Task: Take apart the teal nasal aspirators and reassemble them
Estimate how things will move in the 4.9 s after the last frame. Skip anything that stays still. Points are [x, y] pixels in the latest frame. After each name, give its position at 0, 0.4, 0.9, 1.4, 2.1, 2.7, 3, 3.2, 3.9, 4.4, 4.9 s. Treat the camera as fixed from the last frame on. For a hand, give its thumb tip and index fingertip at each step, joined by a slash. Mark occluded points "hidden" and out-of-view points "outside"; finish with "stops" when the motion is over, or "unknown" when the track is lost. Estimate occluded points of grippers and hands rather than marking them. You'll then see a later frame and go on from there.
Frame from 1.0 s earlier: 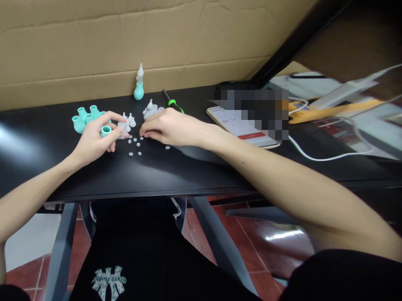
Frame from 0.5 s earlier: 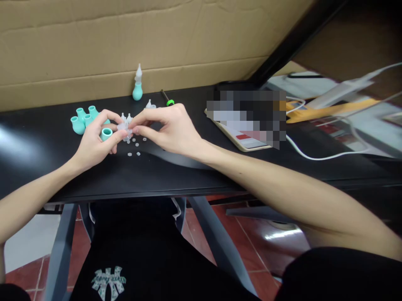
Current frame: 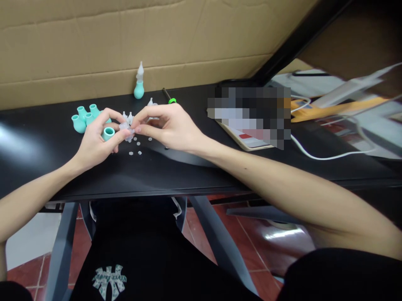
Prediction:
teal aspirator bulb: [109, 133] [110, 137] [110, 139] [108, 139] [112, 146] [113, 142] [115, 143] [114, 142] [113, 138] [112, 138] [113, 141]
clear aspirator chamber: [125, 130] [126, 133] [126, 134] [125, 133] [130, 142] [131, 139] [132, 140] [128, 138] [118, 131] [115, 130] [118, 133]
white nozzle tip: [131, 121] [131, 121] [131, 121] [131, 121] [131, 121] [131, 121] [131, 121] [131, 121] [131, 121] [131, 121] [126, 129]
left hand: [136, 133]/[123, 128] [137, 137]/[125, 129] [135, 140]/[125, 133] [135, 137]/[125, 132] [140, 150]/[128, 145] [136, 146]/[129, 138] [135, 145]/[132, 141] [130, 141]/[132, 139] [117, 136]/[120, 133] [121, 136]/[122, 128] [127, 134]/[126, 129]
right hand: [133, 131]/[131, 134] [131, 137]/[131, 132] [128, 143]/[134, 136] [127, 143]/[133, 138] [125, 153]/[138, 143] [171, 146]/[168, 146] [166, 141]/[164, 147] [159, 134]/[153, 139] [130, 131]/[127, 135] [131, 120]/[133, 120] [126, 131]/[128, 129]

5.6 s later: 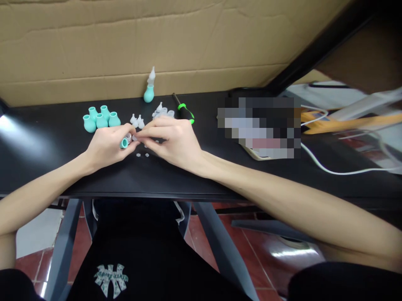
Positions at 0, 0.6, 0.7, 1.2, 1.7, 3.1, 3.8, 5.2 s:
teal aspirator bulb: [124, 143] hidden hidden hidden [127, 157] [124, 141] [111, 127] [114, 138]
clear aspirator chamber: [129, 138] hidden hidden hidden hidden [132, 136] [129, 122] [132, 130]
white nozzle tip: [135, 137] [140, 142] [141, 142] [140, 144] [139, 145] [138, 135] [143, 122] [142, 129]
left hand: [135, 142]/[132, 138] [136, 144]/[132, 146] [136, 143]/[132, 146] [139, 146]/[134, 147] [137, 145]/[136, 146] [136, 138]/[130, 135] [133, 124]/[130, 119] [137, 139]/[137, 128]
right hand: [140, 137]/[136, 142] [140, 149]/[143, 143] [140, 149]/[143, 143] [141, 150]/[144, 145] [133, 153]/[146, 144] [141, 139]/[142, 144] [142, 125]/[149, 125] [143, 132]/[146, 131]

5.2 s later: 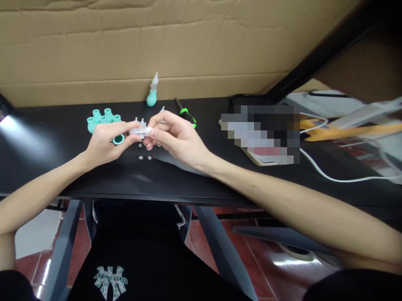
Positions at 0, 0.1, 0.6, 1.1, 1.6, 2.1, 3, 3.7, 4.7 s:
teal aspirator bulb: [118, 140] [121, 142] [127, 146] [130, 150] [132, 154] [130, 153] [135, 149] [137, 146] [142, 129]
clear aspirator chamber: [136, 132] [137, 136] [136, 144] [136, 147] [136, 152] [135, 153] [140, 145] [147, 140] [157, 117]
white nozzle tip: [146, 131] [147, 135] [151, 138] [149, 144] [144, 151] [142, 152] [151, 142] [159, 135] [170, 105]
left hand: [141, 141]/[140, 131] [143, 144]/[141, 132] [149, 154]/[145, 128] [145, 149]/[144, 126] [141, 152]/[148, 131] [147, 156]/[154, 135] [146, 150]/[147, 120] [146, 147]/[146, 117] [142, 141]/[138, 116]
right hand: [147, 135]/[149, 134] [144, 138]/[150, 135] [141, 147]/[147, 142] [141, 150]/[145, 148] [140, 156]/[142, 155] [141, 160]/[140, 159] [140, 149]/[149, 147] [145, 142]/[152, 139] [152, 111]/[163, 114]

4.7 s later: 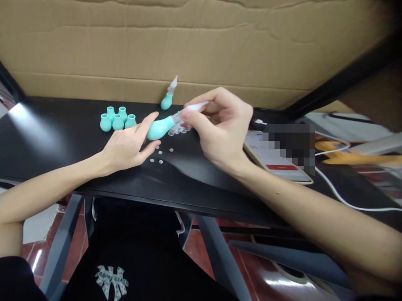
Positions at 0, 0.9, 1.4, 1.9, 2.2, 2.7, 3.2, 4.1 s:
teal aspirator bulb: [159, 129] [149, 115] [144, 125] stops
clear aspirator chamber: [179, 118] [151, 99] [145, 112] stops
white nozzle tip: [196, 107] [153, 86] [146, 105] [145, 105] [146, 104] [147, 104] [146, 104] [142, 107]
left hand: [155, 142]/[154, 115] [153, 149]/[152, 145] [153, 150]/[149, 151] [153, 153]/[148, 153] [153, 154]/[148, 155] [152, 154]/[147, 154] [153, 156]/[147, 155] [153, 159]/[148, 156]
right hand: [176, 111]/[185, 116] [141, 96]/[147, 95] [139, 114]/[146, 111] [140, 116]/[145, 112] [138, 115]/[145, 110] [141, 113]/[146, 109] [146, 112]/[142, 111] [140, 115]/[138, 114]

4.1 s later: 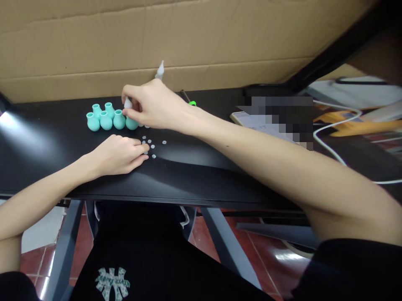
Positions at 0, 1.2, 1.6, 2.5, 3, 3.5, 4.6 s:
teal aspirator bulb: [132, 123] [131, 124] [132, 124] [132, 124] [132, 123] [133, 122] [141, 84]
clear aspirator chamber: [129, 110] [128, 109] [128, 109] [128, 110] [129, 108] [134, 107] [144, 64]
white nozzle tip: [128, 103] [127, 103] [127, 103] [127, 103] [128, 102] [134, 98] [146, 49]
right hand: [126, 112]/[125, 111] [125, 113]/[124, 112] [127, 113]/[124, 112] [124, 113]/[125, 112] [126, 112]/[126, 111] [130, 106]/[132, 107] [140, 63]/[140, 63]

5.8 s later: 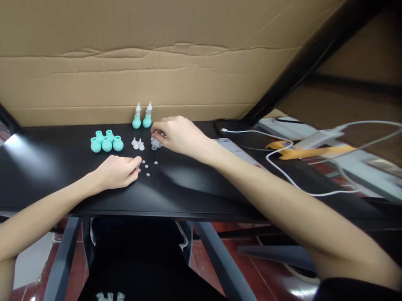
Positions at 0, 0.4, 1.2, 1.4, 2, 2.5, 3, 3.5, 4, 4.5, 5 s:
clear aspirator chamber: [155, 145] [155, 145] [155, 145] [155, 145] [156, 146] [155, 148] [141, 152] [131, 145] [131, 147] [133, 149] [136, 152]
left hand: [136, 169]/[132, 170] [135, 162]/[136, 163] [134, 162]/[134, 162] [133, 164]/[133, 164] [138, 162]/[137, 165] [138, 161]/[137, 164] [137, 158]/[140, 151] [130, 150]/[132, 147] [130, 153]/[133, 150] [132, 154]/[133, 152] [133, 156]/[135, 153]

